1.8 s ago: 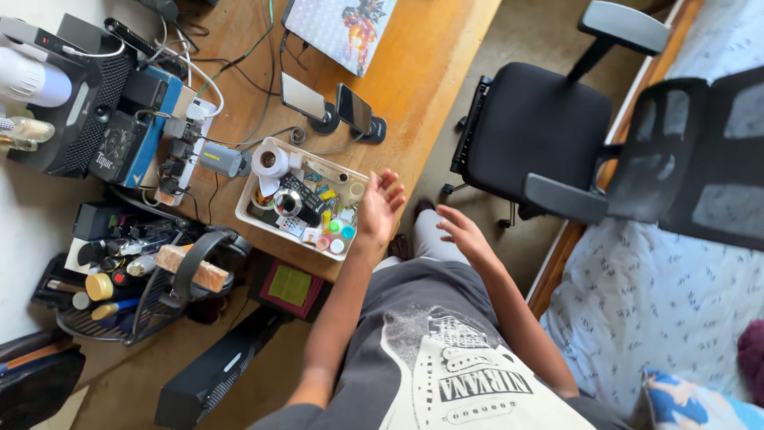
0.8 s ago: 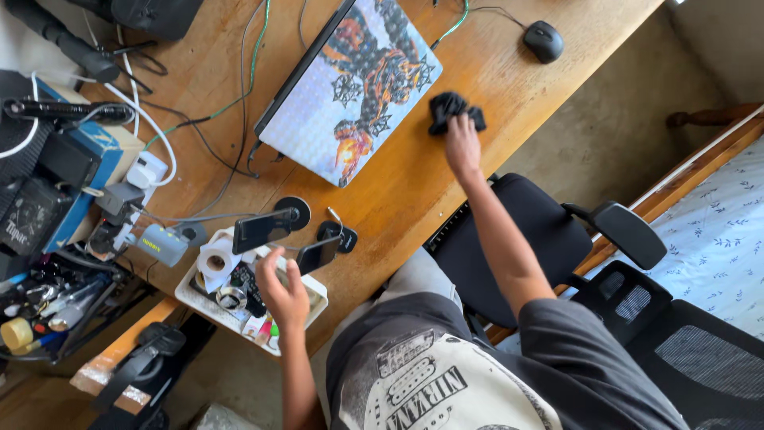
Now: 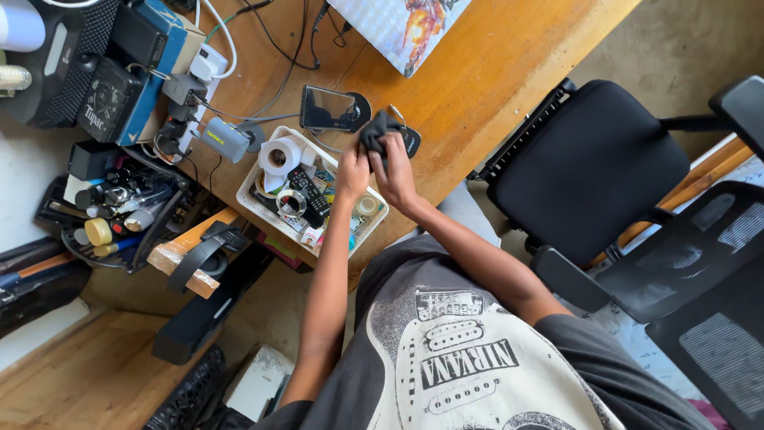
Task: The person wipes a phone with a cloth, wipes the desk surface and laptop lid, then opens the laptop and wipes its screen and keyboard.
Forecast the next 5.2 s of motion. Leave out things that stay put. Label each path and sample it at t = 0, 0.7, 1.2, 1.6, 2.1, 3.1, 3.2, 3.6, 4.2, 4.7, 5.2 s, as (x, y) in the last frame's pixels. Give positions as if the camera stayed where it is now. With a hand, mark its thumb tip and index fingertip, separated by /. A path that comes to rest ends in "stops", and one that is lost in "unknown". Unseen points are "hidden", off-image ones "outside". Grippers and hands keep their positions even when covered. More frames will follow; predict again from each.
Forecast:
black cloth: (378, 131) (395, 137) (389, 140) (407, 154) (406, 143) (454, 128) (456, 128) (466, 142) (471, 234) (530, 263) (507, 291)
large smartphone with stickered back: (327, 109) (327, 109) (327, 109) (327, 109) (327, 109) (322, 119) (321, 120) (289, 125) (424, 214) (467, 207) (456, 205)
left hand: (365, 139)/(371, 127) (365, 139)/(369, 124) (365, 139)/(372, 128) (366, 139)/(371, 126) (364, 138)/(370, 125) (290, 124)/(295, 119) (286, 125)/(297, 128) (233, 147)/(250, 139) (388, 277)/(414, 192) (452, 216)/(493, 187) (443, 211)/(483, 198)
right hand: (377, 154)/(382, 144) (397, 132)/(401, 123) (376, 156)/(377, 145) (394, 173)/(395, 161) (407, 140)/(408, 127) (476, 128)/(467, 120) (476, 125)/(468, 119) (502, 116)/(474, 117) (471, 210)/(467, 193) (469, 272)/(505, 238) (508, 281)/(529, 248)

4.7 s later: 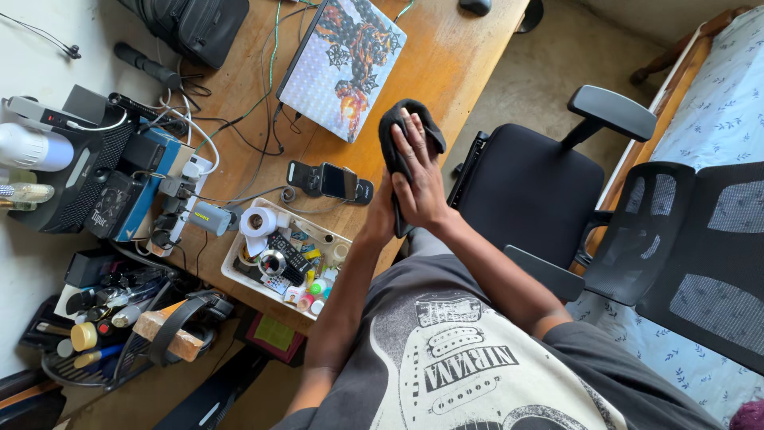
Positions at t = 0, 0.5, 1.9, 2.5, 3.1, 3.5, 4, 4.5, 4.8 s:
black cloth: (408, 134) (403, 152) (395, 135) (389, 197) (394, 180) (399, 181) (403, 178) (401, 176) (396, 176)
large smartphone with stickered back: (400, 179) (399, 193) (384, 186) (374, 175) (386, 185) (386, 186) (391, 191) (393, 180) (386, 174)
left hand: (383, 169)/(404, 152) (384, 184)/(411, 175) (356, 174)/(383, 161) (352, 146)/(364, 127) (356, 171)/(393, 146) (359, 173)/(395, 147) (369, 170)/(401, 154) (369, 159)/(404, 142) (361, 155)/(397, 136)
right hand: (395, 179)/(395, 134) (408, 158)/(407, 130) (396, 132)/(395, 113) (387, 204)/(389, 174) (403, 189)/(395, 165) (405, 193)/(400, 170) (407, 183)/(404, 159) (408, 182)/(403, 159) (402, 180)/(395, 157)

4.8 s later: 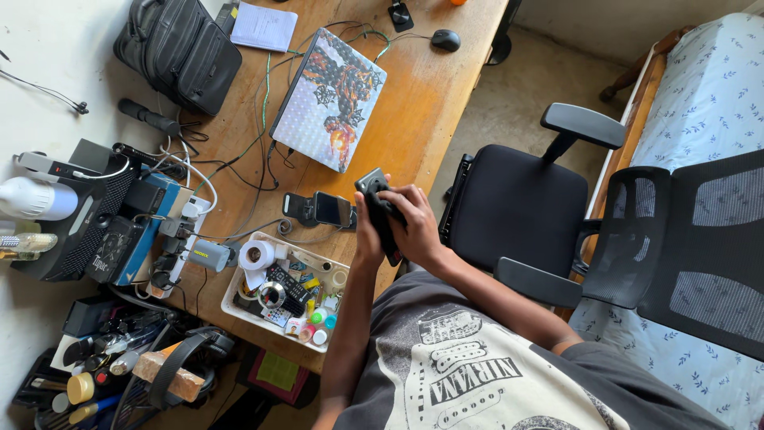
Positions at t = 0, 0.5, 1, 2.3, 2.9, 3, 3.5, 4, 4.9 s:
black cloth: (384, 213) (380, 227) (387, 210) (373, 229) (379, 234) (369, 245) (377, 259) (404, 265) (420, 215)
large smartphone with stickered back: (377, 214) (363, 212) (373, 212) (348, 210) (354, 222) (355, 227) (361, 248) (367, 247) (307, 249)
left hand: (352, 198)/(383, 179) (335, 195)/(368, 176) (338, 196)/(374, 173) (326, 211)/(335, 170) (321, 210)/(320, 197) (323, 215)/(333, 194) (322, 237)/(344, 209) (316, 241)/(332, 218) (285, 234)/(288, 234)
right hand: (391, 216)/(381, 196) (388, 225)/(375, 201) (398, 220)/(387, 196) (377, 245)/(372, 211) (385, 244)/(380, 228) (377, 259)/(370, 236) (383, 251)/(373, 237) (400, 233)/(389, 234) (425, 199)/(416, 204)

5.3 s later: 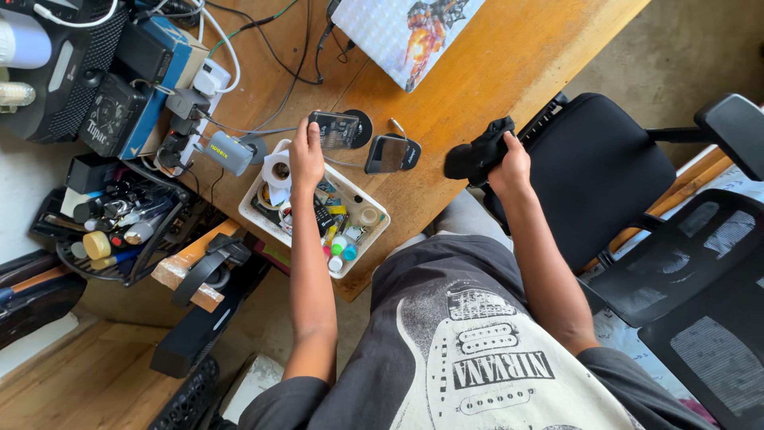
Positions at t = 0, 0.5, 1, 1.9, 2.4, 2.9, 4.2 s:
black cloth: (480, 153) (478, 154) (538, 41) outside outside hidden (474, 63)
large smartphone with stickered back: (334, 130) (362, 121) stops
left hand: (315, 122)/(319, 113) (321, 124)/(305, 112) (403, 102)/(439, 71) (434, 44)/(408, 47) (434, 47)/(407, 45) (432, 46)/(412, 59) (403, 70)/(419, 60)
right hand: (508, 132)/(495, 128) (506, 144)/(499, 136) (566, 32)/(565, 12) outside outside unknown

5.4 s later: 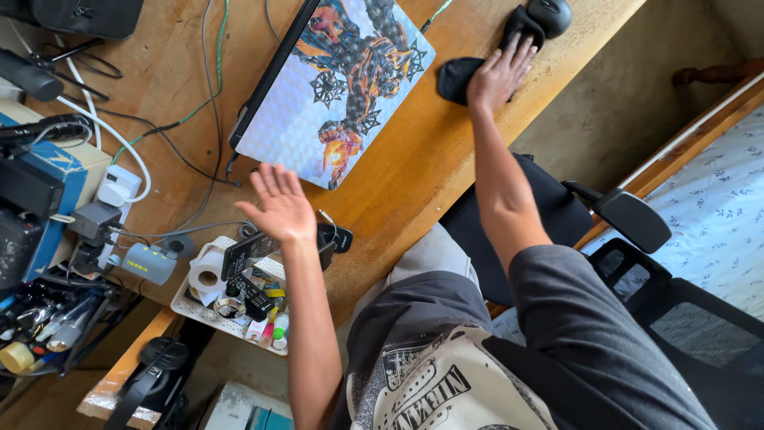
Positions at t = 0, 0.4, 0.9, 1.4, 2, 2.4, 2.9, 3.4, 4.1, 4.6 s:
black cloth: (483, 66) (377, 182) (413, 17) (267, 43) (334, 148) (401, 157) (422, 118) (437, 188) (320, 195) (440, 176)
left hand: (257, 197)/(276, 170) (351, 197)/(367, 202) (304, 169)/(298, 161) (289, 181)/(293, 169) (305, 197)/(314, 183) (374, 223)/(369, 211) (373, 250)/(369, 234) (351, 239)/(346, 224) (348, 249)/(342, 232) (327, 252)/(326, 259)
right hand: (490, 51)/(508, 30) (391, 195)/(381, 174) (410, 27)/(414, 8) (288, 71)/(269, 51) (350, 172)/(338, 151) (414, 171)/(401, 154) (400, 145)/(410, 120) (424, 223)/(419, 204) (338, 220)/(318, 205) (424, 206)/(428, 185)

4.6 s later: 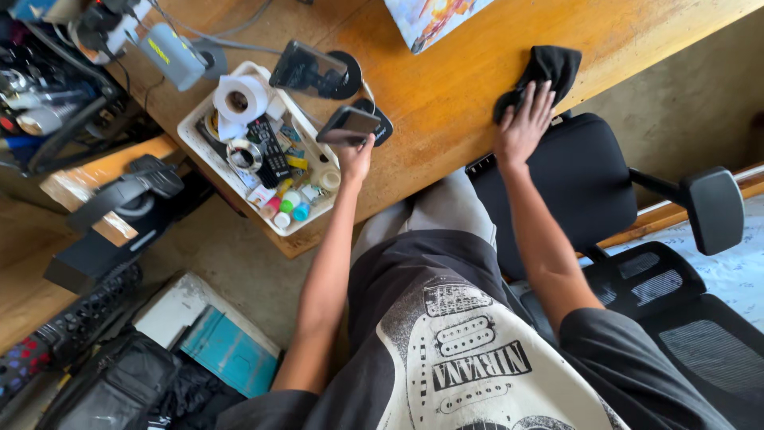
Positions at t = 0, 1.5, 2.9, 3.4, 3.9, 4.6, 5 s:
black cloth: (543, 78) (477, 98) outside outside outside (623, 5) (623, 5)
laptop with robot artwork lid: (432, 14) (432, 14) (432, 14) (432, 14) (432, 14) (432, 14) outside
left hand: (373, 135)/(367, 144) (397, 131)/(374, 113) (399, 147)/(367, 121) (453, 135)/(430, 118) (426, 65)/(414, 66) (429, 49)/(403, 31) (423, 47)/(403, 33)
right hand: (506, 112)/(524, 87) (472, 132)/(471, 106) (612, 34)/(624, 2) (589, 17)/outside outside outside (492, 12)/(479, 21)

